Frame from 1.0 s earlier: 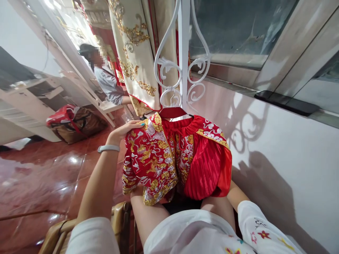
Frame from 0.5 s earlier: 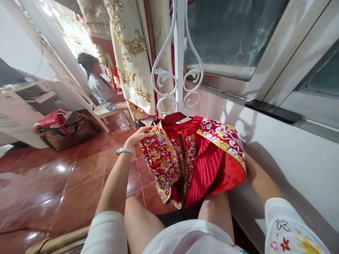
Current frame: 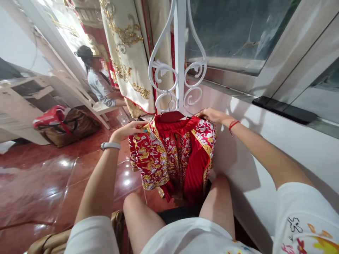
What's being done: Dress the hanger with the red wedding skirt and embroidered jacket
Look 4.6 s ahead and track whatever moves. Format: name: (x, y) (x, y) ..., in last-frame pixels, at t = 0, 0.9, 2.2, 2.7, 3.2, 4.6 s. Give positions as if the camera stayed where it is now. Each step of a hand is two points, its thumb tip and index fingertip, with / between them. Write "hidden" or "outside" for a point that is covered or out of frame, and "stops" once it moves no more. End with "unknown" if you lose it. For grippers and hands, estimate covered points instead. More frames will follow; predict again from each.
red embroidered jacket: (164, 152) (164, 143) (162, 142) (167, 142) (169, 142) (172, 146)
left hand: (147, 133)/(152, 125) (214, 135)/(215, 126) unknown
right hand: (202, 116)/(195, 117) (215, 120)/(205, 113) (223, 128)/(216, 119) (231, 130)/(220, 122) (221, 137)/(214, 127) (201, 136)/(214, 124)

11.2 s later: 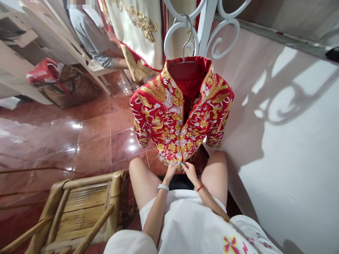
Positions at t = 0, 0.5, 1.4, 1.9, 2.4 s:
left hand: (180, 163)/(179, 160) (181, 163)/(179, 160) (180, 162)/(179, 162) (178, 163)/(173, 153) (178, 160)/(178, 150)
right hand: (181, 164)/(182, 169) (181, 163)/(183, 168) (180, 159)/(184, 164) (179, 161)/(183, 165) (180, 153)/(183, 156)

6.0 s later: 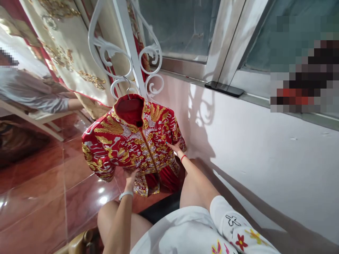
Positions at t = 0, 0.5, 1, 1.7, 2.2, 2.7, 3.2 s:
left hand: (137, 164)/(132, 162) (131, 165)/(125, 163) (128, 166)/(126, 169) (140, 134)/(139, 125) (138, 131)/(140, 128) (141, 130)/(139, 130) unknown

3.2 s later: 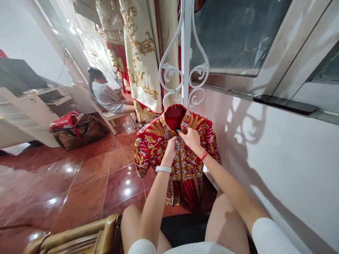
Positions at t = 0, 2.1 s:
right hand: (179, 132)/(183, 135) (210, 171)/(222, 166)

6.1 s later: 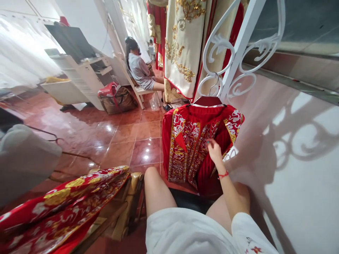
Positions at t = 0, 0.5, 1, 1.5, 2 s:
right hand: (207, 144)/(204, 142) (202, 125)/(200, 127) (194, 159)/(193, 161) (196, 136)/(193, 139) (195, 145)/(195, 150)

